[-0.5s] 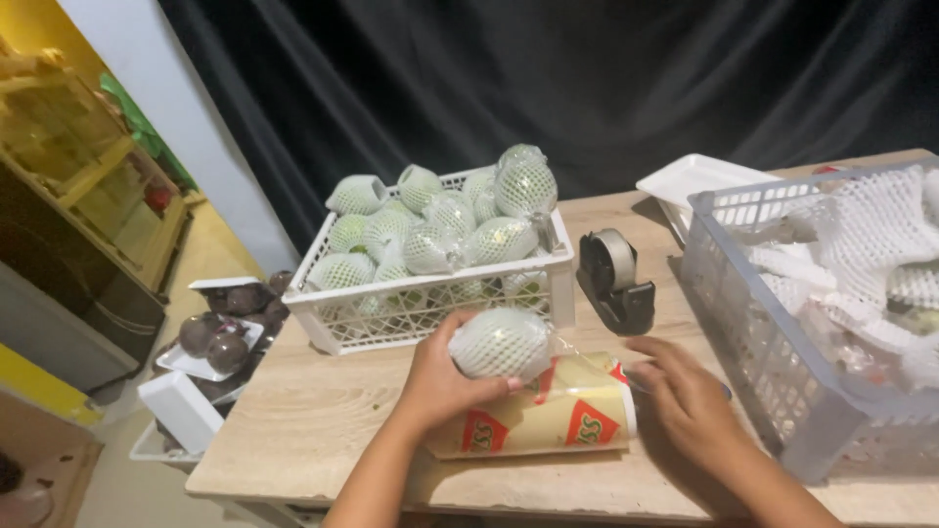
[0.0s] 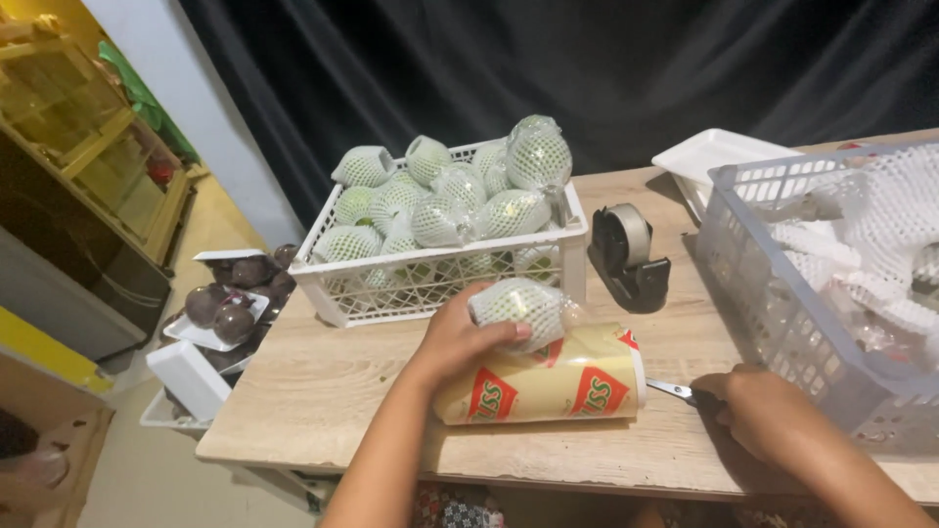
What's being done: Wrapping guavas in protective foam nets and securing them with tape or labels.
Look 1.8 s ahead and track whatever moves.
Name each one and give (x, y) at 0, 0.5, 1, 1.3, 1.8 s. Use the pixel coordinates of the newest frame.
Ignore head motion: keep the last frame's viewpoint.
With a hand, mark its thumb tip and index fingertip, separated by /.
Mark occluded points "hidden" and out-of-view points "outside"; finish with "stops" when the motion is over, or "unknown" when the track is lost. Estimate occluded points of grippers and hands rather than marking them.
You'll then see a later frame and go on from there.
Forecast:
guava in white foam net and cling film: (518, 314) (520, 321) (527, 341) (524, 347) (522, 322)
scissors with blue-grey handles: (693, 395) (687, 419) (699, 404) (655, 409) (582, 386)
left hand: (523, 332)/(514, 297) (526, 348)/(512, 298) (533, 375)/(514, 313) (537, 386)/(512, 316) (535, 359)/(508, 291)
right hand: (729, 419)/(695, 395) (710, 450)/(715, 447) (736, 459)/(717, 398) (706, 440)/(657, 394) (630, 422)/(589, 381)

